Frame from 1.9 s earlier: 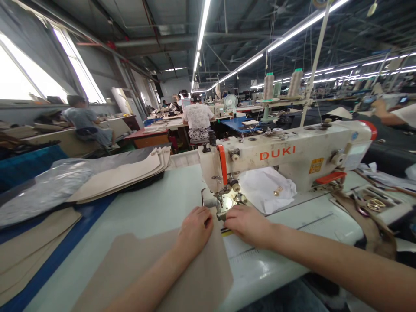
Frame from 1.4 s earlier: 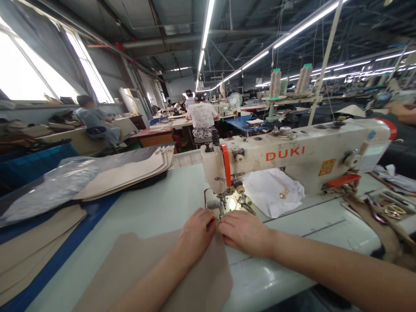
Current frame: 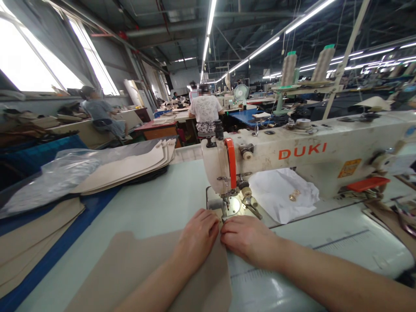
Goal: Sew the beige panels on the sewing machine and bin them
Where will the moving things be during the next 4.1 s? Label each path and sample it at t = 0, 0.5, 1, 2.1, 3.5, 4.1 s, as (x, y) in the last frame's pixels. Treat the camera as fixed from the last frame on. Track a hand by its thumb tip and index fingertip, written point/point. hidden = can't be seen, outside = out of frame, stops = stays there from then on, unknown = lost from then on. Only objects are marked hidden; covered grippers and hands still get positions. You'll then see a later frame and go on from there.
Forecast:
beige fabric panel: (156, 276) (155, 278) (154, 282) (172, 252) (170, 259) (173, 247)
left hand: (218, 221)/(219, 230) (219, 221)/(219, 231) (217, 224)/(221, 229) (226, 209)/(229, 213) (224, 215)/(229, 209) (223, 211)/(228, 209)
right hand: (223, 245)/(227, 247) (222, 243)/(225, 246) (223, 238)/(223, 239) (231, 220)/(230, 221) (231, 229)/(232, 230) (231, 222)/(230, 224)

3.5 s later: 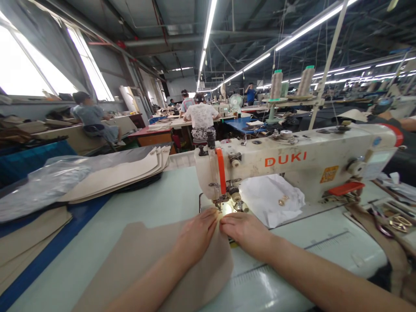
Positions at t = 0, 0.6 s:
beige fabric panel: (161, 267) (164, 254)

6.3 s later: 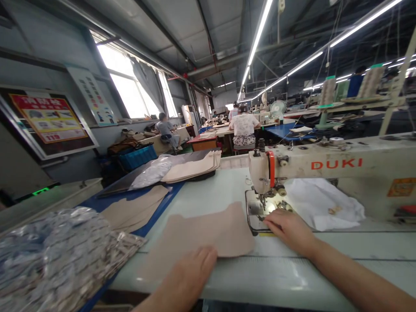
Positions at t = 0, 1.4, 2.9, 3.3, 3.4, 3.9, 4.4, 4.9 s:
beige fabric panel: (198, 243) (243, 220) hidden hidden (266, 205) (222, 233) (218, 209) (218, 209)
small beige fabric tab: hidden hidden hidden hidden hidden (226, 228) (257, 212) (257, 215)
right hand: (266, 220)/(266, 226) (257, 233)/(258, 227) unknown

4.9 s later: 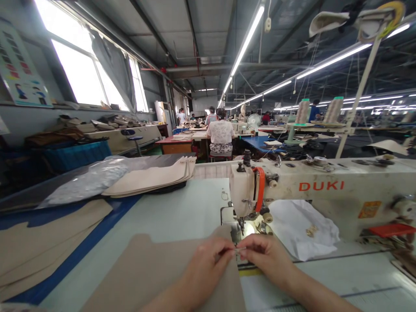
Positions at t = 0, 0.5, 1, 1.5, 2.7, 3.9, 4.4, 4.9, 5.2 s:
small beige fabric tab: (237, 249) (235, 246) (231, 241) (232, 240) (240, 249) (240, 245) (238, 248) (237, 250) (237, 252)
small gold metal ring: hidden hidden (311, 229) (302, 224) (251, 249) (248, 244) (243, 247) (241, 249) (241, 251)
left hand: (232, 252)/(236, 257) (231, 250)/(236, 254) (228, 245)/(230, 249) (228, 244)/(230, 247) (231, 251)/(236, 255) (230, 249)/(235, 254) (231, 250)/(236, 255) (232, 253)/(242, 253) (232, 257)/(242, 254)
right hand: (239, 253)/(237, 254) (243, 254)/(236, 257) (310, 223)/(303, 225) (308, 227)/(302, 230) (258, 251)/(251, 248) (247, 243)/(251, 241) (244, 253)/(243, 242) (243, 255)/(243, 245) (242, 255)/(243, 249)

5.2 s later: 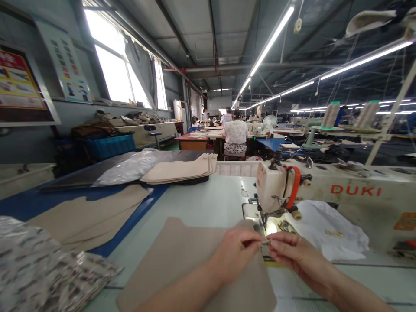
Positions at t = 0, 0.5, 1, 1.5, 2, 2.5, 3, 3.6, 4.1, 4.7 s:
small beige fabric tab: (265, 241) (266, 251) (268, 253) (267, 248) (262, 245) (257, 235) (258, 243) (257, 241) (258, 237) (258, 237)
small gold metal ring: (268, 241) (271, 248) (275, 251) (270, 244) (265, 243) (261, 236) (260, 242) (258, 241) (261, 237) (261, 236)
left hand: (259, 244)/(268, 244) (269, 252)/(266, 251) (270, 253)/(267, 253) (269, 248)/(265, 248) (266, 245)/(257, 242) (263, 234)/(258, 234) (260, 246)/(256, 244) (255, 243)/(252, 243) (259, 240)/(252, 240) (254, 242)/(254, 241)
right hand: (270, 243)/(269, 240) (271, 245)/(271, 250) (272, 245)/(269, 250) (269, 241)/(262, 242) (263, 245)/(267, 244) (265, 237)/(265, 236) (261, 240)/(260, 243) (261, 245)/(263, 246) (265, 240)/(266, 245) (264, 240)/(266, 245)

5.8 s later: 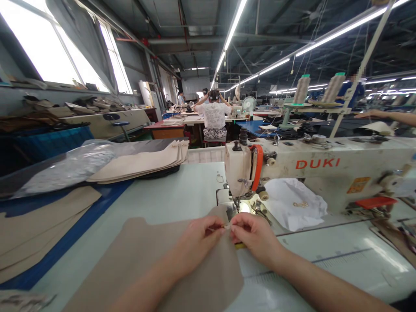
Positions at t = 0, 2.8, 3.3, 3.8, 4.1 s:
beige fabric panel: (162, 263) hidden (156, 288) (159, 285) (161, 283)
right hand: (231, 231)/(230, 232) (238, 232)/(241, 230) (234, 229)/(233, 235) stops

